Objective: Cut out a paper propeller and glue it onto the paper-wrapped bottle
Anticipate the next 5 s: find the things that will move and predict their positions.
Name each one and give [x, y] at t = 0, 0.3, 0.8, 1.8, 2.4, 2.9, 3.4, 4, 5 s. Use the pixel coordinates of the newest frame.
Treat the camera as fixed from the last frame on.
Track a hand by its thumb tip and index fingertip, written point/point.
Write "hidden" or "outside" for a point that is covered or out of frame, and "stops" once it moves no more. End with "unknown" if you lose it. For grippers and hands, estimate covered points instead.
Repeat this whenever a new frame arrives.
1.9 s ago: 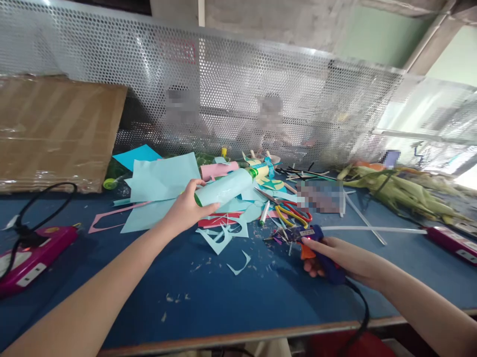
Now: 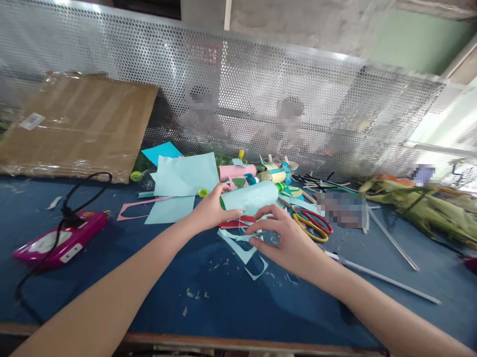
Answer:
bottle wrapped in light blue paper: [250, 198] [251, 200] [255, 205] [255, 205] [254, 203] [246, 194] [230, 179] [236, 183] [271, 204]
rounded light blue paper blade: hidden hidden hidden hidden hidden hidden [262, 192] [278, 172] [289, 244]
left hand: [242, 212]/[231, 192] [243, 215]/[235, 193] [247, 221]/[240, 194] [248, 225]/[243, 196] [243, 218]/[237, 194] [237, 208]/[227, 190] [226, 193]/[212, 180] [231, 199]/[219, 183] [252, 223]/[254, 198]
right hand: [253, 237]/[248, 237] [257, 223]/[251, 221] [267, 213]/[263, 214] [263, 211]/[261, 213] [277, 210]/[273, 213] [295, 185]/[290, 185] [262, 191]/[261, 185] [279, 165]/[273, 165] [287, 227]/[279, 220]

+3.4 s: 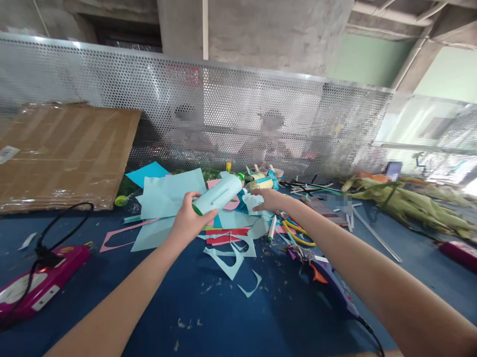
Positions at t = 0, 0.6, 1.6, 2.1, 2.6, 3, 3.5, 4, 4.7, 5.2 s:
bottle wrapped in light blue paper: [218, 195] [224, 199] [259, 216] [260, 216] [259, 216] [259, 224] [252, 229] stops
rounded light blue paper blade: [253, 203] [264, 183] [278, 256] [277, 257] [277, 252] [279, 256] [266, 261] [266, 263] [260, 263] [263, 257]
left hand: [216, 210]/[201, 198] [221, 215]/[208, 201] [243, 238]/[242, 212] [242, 238]/[243, 212] [243, 238]/[241, 211] [249, 242]/[242, 217] [238, 252]/[237, 224] [243, 240]/[236, 225] [243, 240]/[237, 225] [248, 238]/[240, 218]
right hand: [253, 202]/[251, 197] [264, 177]/[259, 177] [274, 239]/[267, 231] [273, 234]/[267, 230] [271, 231]/[264, 227] [272, 233]/[266, 232] [265, 244]/[257, 239] [265, 244]/[255, 239] [271, 242]/[258, 238] [269, 246]/[270, 245]

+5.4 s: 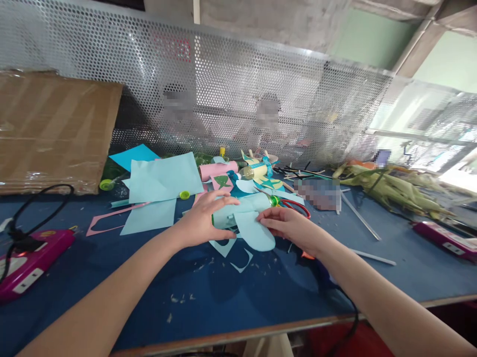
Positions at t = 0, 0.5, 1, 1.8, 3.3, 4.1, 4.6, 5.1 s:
dark blue hot glue gun: [319, 265] [319, 265] [309, 245] [286, 233] [282, 213] [294, 213] [284, 215] [283, 214]
rounded light blue paper blade: [254, 230] [240, 196] [234, 189] [229, 187] stops
left hand: [234, 236]/[239, 207] [235, 206]/[231, 214] [232, 202]/[224, 219] [228, 199]/[216, 219] [230, 201]/[225, 222] [229, 201]/[218, 220] stops
right hand: [260, 221]/[259, 221] [290, 198]/[294, 209] [303, 250]/[315, 257] [272, 243]/[269, 238] [283, 226]/[281, 216] [284, 221]/[288, 235] [276, 225]/[279, 230] [277, 224]/[278, 225]

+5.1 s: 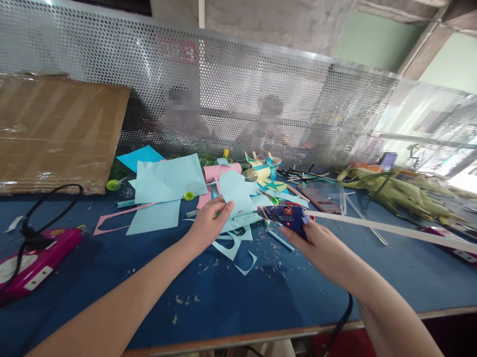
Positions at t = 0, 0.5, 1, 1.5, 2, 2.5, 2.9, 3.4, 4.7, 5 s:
dark blue hot glue gun: [291, 217] [276, 221] [281, 218] [302, 213] [343, 235] [345, 249] stops
rounded light blue paper blade: [236, 190] [231, 193] [231, 193] [231, 194] [234, 189] [237, 192] [243, 201] [251, 206] [260, 221] [260, 225]
left hand: [234, 202]/[226, 223] [233, 202]/[222, 220] [234, 203]/[222, 222] [233, 202]/[224, 220] [231, 201]/[234, 195] [229, 202]/[229, 198] [235, 204]/[237, 200] [239, 224]/[237, 202] [234, 218]/[238, 207] [238, 216]/[237, 208]
right hand: [283, 226]/[283, 227] [269, 231]/[271, 236] [273, 228]/[277, 232] [289, 221]/[292, 233] [327, 237]/[337, 252] [346, 239]/[374, 264] [254, 209]/[251, 197] [265, 207]/[262, 204] [267, 223]/[259, 217] [270, 222]/[255, 218]

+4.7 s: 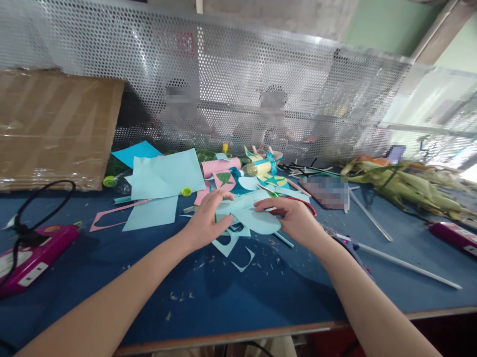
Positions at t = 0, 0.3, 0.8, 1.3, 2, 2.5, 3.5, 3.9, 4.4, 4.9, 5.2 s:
rounded light blue paper blade: [257, 217] [257, 221] [255, 218] [254, 227] [254, 226] [254, 227] [250, 232] [248, 233] [249, 232] [276, 197] [274, 202]
left hand: [230, 215]/[234, 203] [235, 212]/[233, 204] [233, 211]/[234, 205] [233, 210]/[234, 205] [232, 210]/[235, 202] [232, 211]/[233, 197] [234, 216]/[231, 191] [236, 230]/[232, 190] [232, 225]/[233, 192] [225, 202]/[225, 190] [231, 211]/[224, 187]
right hand: [264, 219]/[256, 213] [267, 218]/[252, 214] [266, 220]/[248, 212] [275, 222]/[247, 211] [269, 216]/[250, 210] [265, 214]/[252, 210] [276, 202]/[276, 200] [254, 221]/[263, 228] [256, 220]/[260, 224] [284, 186]/[283, 187] [280, 189]/[278, 190]

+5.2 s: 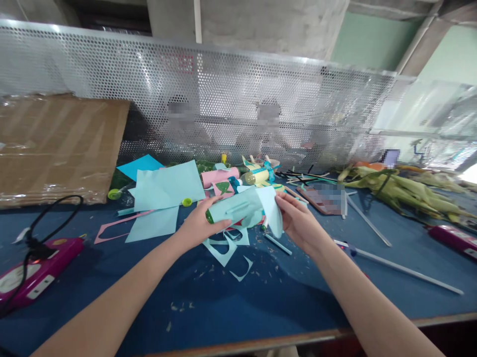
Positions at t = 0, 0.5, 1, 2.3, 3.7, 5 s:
bottle wrapped in light blue paper: [237, 207] [242, 202] [243, 205] [246, 213] [246, 214] [239, 213]
rounded light blue paper blade: [271, 210] [257, 229] [258, 232] [263, 237] [263, 243] [278, 205]
left hand: [230, 220]/[223, 197] [231, 220]/[228, 188] [230, 222]/[233, 203] [233, 231]/[238, 212] [236, 228]/[238, 216] [230, 221]/[227, 203]
right hand: [274, 197]/[274, 199] [257, 212]/[257, 215] [254, 216]/[260, 222] [252, 222]/[261, 227] [254, 224]/[263, 232] [280, 191]/[278, 194]

